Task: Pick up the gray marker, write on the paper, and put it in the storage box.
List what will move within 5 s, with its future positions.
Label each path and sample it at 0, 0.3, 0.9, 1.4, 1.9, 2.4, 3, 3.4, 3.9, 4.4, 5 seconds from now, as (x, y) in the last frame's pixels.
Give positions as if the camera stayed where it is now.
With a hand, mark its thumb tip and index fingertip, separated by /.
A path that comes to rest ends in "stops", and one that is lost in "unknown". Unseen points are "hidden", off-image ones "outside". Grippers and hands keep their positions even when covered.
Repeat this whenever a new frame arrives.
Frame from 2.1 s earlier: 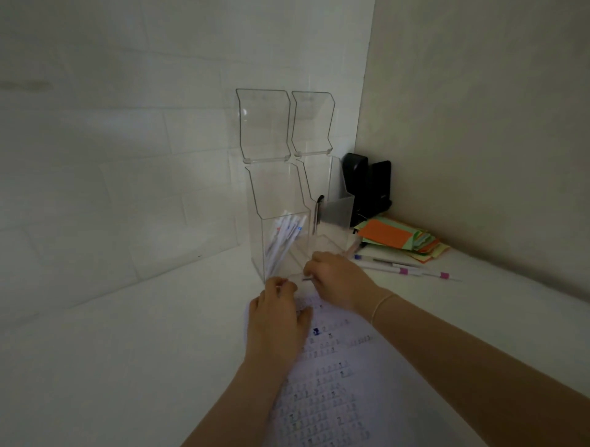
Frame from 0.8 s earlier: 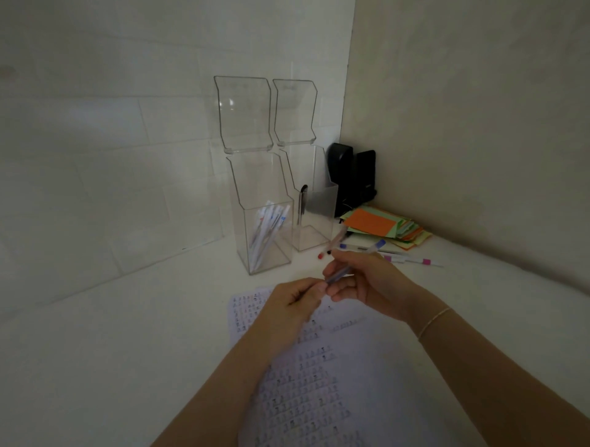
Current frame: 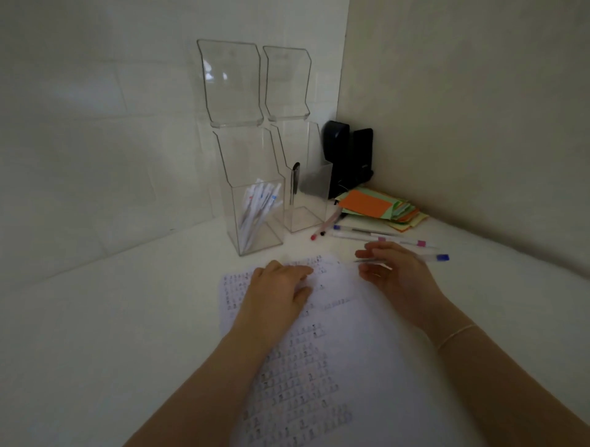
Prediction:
gray pen with blue end: (404, 259) (414, 257) (365, 273) (362, 274) (358, 274) (395, 259) (370, 272) (362, 274) (362, 273) (360, 270) (357, 264)
left hand: (312, 280)/(316, 260) (347, 308)/(332, 274) (344, 342)/(341, 289) (343, 342)/(338, 293) (344, 342)/(336, 296) (317, 282)/(307, 262) (304, 286)/(305, 279) (304, 285)/(307, 280) (303, 278)/(314, 269) (313, 278)/(322, 269) (319, 263)/(331, 282)
right hand: (370, 254)/(364, 248) (374, 246)/(375, 265) (333, 282)/(341, 295) (332, 284)/(339, 297) (332, 284)/(345, 296) (379, 240)/(369, 243) (357, 257)/(362, 272) (348, 258)/(354, 273) (349, 256)/(357, 267) (348, 256)/(359, 266) (332, 253)/(336, 262)

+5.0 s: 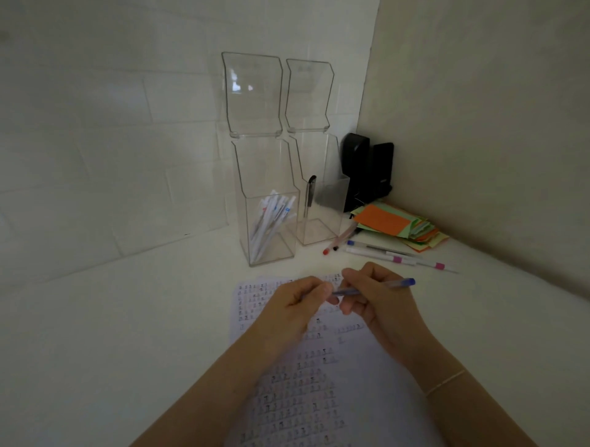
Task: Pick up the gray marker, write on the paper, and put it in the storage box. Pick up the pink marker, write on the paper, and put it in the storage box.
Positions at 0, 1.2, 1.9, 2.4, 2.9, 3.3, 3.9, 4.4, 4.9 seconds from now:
gray pen with blue end: (369, 288) (333, 126) (313, 216) stops
translucent pink pen: (338, 241) (338, 241) (338, 241) (340, 226) (319, 242) (329, 269) (364, 268) (403, 294) (395, 296)
left hand: (329, 282)/(340, 303) (301, 294)/(300, 272) (299, 291)/(299, 272) (298, 290)/(299, 271) (298, 268)/(303, 254) (314, 280)/(309, 295) (317, 282)/(307, 316) (327, 306)/(330, 293) (332, 351)/(316, 280)
right hand: (343, 272)/(347, 282) (338, 111)/(341, 76) (338, 149)/(331, 150) (337, 255)/(326, 249) (339, 216)/(338, 210) (311, 248)/(314, 269) (349, 252)/(336, 278) (356, 278)/(362, 309) (353, 302)/(362, 323)

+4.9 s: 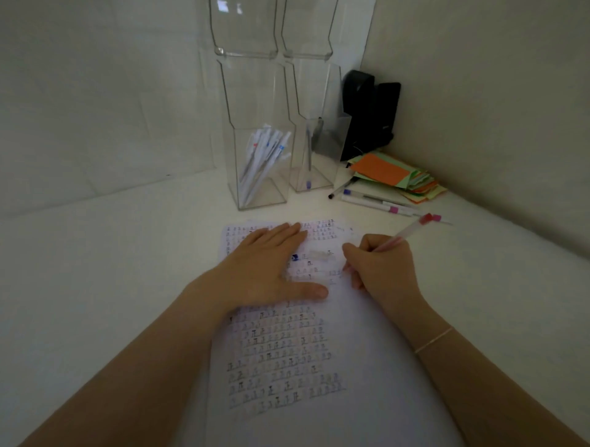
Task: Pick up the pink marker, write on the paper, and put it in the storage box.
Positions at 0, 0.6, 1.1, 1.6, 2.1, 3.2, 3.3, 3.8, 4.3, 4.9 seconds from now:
translucent pink pen: (392, 241) (386, 242) (384, 242) (406, 238) (387, 232) (386, 230) (391, 230) (360, 225) (324, 223) (317, 172)
left hand: (324, 293)/(309, 226) (324, 297)/(311, 225) (324, 297)/(310, 225) (324, 297)/(315, 227) (324, 257)/(329, 241) (323, 237)/(325, 237) (325, 237)/(327, 237) (308, 218)/(323, 230) (296, 208)/(291, 233) (256, 180)/(244, 156)
right hand: (348, 248)/(355, 267) (345, 250)/(352, 267) (343, 250)/(351, 270) (357, 233)/(360, 247) (361, 214)/(359, 230) (352, 210)/(360, 231) (357, 208)/(363, 231) (353, 194)/(344, 225) (345, 199)/(336, 232) (308, 132)/(281, 74)

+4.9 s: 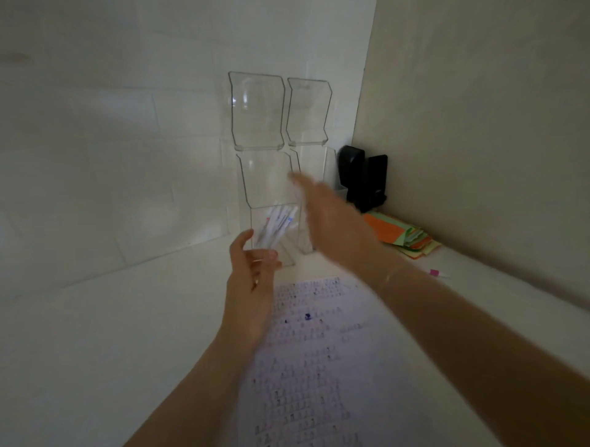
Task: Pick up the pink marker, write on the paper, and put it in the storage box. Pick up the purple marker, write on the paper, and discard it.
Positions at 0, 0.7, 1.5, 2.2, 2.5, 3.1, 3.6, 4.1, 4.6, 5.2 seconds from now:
translucent pink pen: (324, 246) (319, 208) (332, 210) stops
white marker with purple-pink band: (378, 264) (378, 264) (362, 258) (345, 257) (334, 267) (345, 278) (389, 261) (383, 304) stops
left hand: (271, 252)/(261, 232) (283, 287)/(282, 282) (276, 289)/(279, 290) (324, 293)/(323, 277) (321, 298)/(322, 294) (331, 298)/(317, 315) (324, 297)/(307, 314) (336, 331)/(310, 324) (336, 332)/(310, 325) (334, 323)/(313, 322)
right hand: (313, 210)/(289, 169) (319, 181)/(323, 192) (375, 260)/(371, 255) (325, 251)/(338, 256) (300, 270)/(320, 275) (322, 267)/(323, 291) (359, 258)/(356, 271) (354, 300)/(360, 319) (359, 304)/(369, 318) (357, 307)/(362, 321)

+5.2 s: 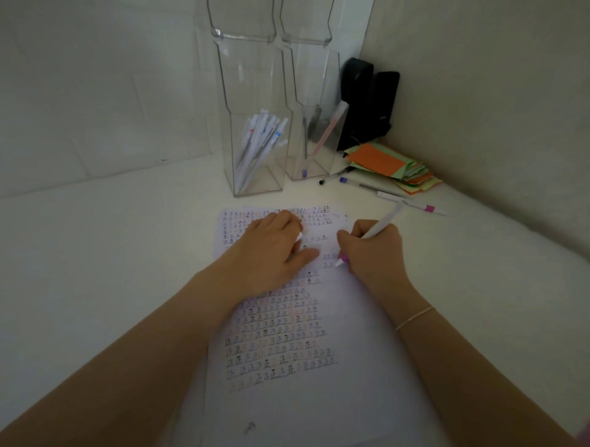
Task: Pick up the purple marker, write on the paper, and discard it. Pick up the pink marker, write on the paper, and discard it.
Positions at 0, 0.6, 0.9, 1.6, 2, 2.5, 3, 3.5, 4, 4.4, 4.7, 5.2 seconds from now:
white marker with purple-pink band: (372, 232) (377, 234) (365, 236) (353, 233) (349, 240) (587, 307) hidden hidden hidden hidden hidden hidden
white marker with pink band: (412, 204) (412, 204) (412, 204) (412, 204) (412, 204) (412, 204) (412, 204) (412, 204) (412, 204) (417, 205) (401, 169) (410, 181)
left hand: (317, 249)/(296, 247) (330, 254)/(306, 259) (325, 252)/(306, 258) (324, 223)/(328, 242) (314, 210)/(317, 244) (449, 254)/(464, 258) outside outside (400, 239)/(406, 241) (383, 240)/(380, 240) (384, 237)/(375, 228) (369, 185)/(374, 212)
right hand: (344, 235)/(347, 250) (339, 211)/(336, 224) (353, 210)/(349, 235) (347, 212)/(335, 230) (335, 220)/(326, 226) (579, 291)/(571, 294) outside outside (444, 216)/(430, 196) (399, 199)/(399, 185) (395, 172)/(398, 169) (374, 158)/(406, 170)

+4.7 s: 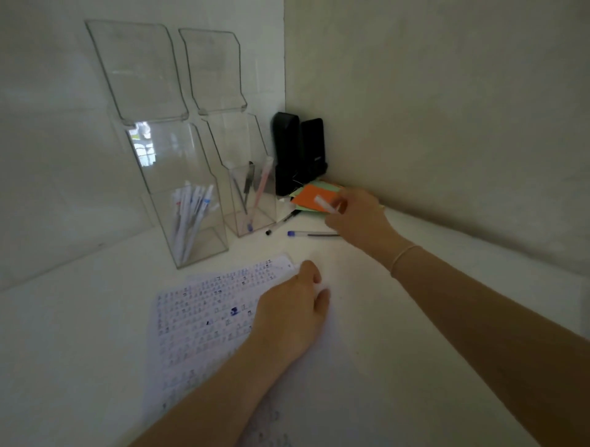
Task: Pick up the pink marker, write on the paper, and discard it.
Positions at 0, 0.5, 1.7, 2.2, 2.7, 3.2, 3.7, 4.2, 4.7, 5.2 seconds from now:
white marker with pink band: (334, 209) (323, 232) (316, 278) (318, 277) (313, 280) (320, 277) (297, 291) (283, 309) (290, 285) (457, 322)
left hand: (328, 281)/(319, 273) (285, 244)/(297, 269) (268, 306)/(242, 314) (266, 307)/(242, 316) (264, 306)/(244, 315) (256, 294)/(267, 284) (261, 302)/(270, 294) (253, 283)/(230, 310) (259, 282)/(257, 302) (353, 312)/(365, 310)
right hand: (328, 213)/(332, 209) (287, 216)/(316, 223) (289, 291)/(294, 305) (291, 290)/(300, 304) (290, 291)/(299, 305) (303, 258)/(289, 273) (287, 270)/(282, 288) (258, 285)/(277, 331) (269, 269)/(272, 285) (445, 306)/(438, 315)

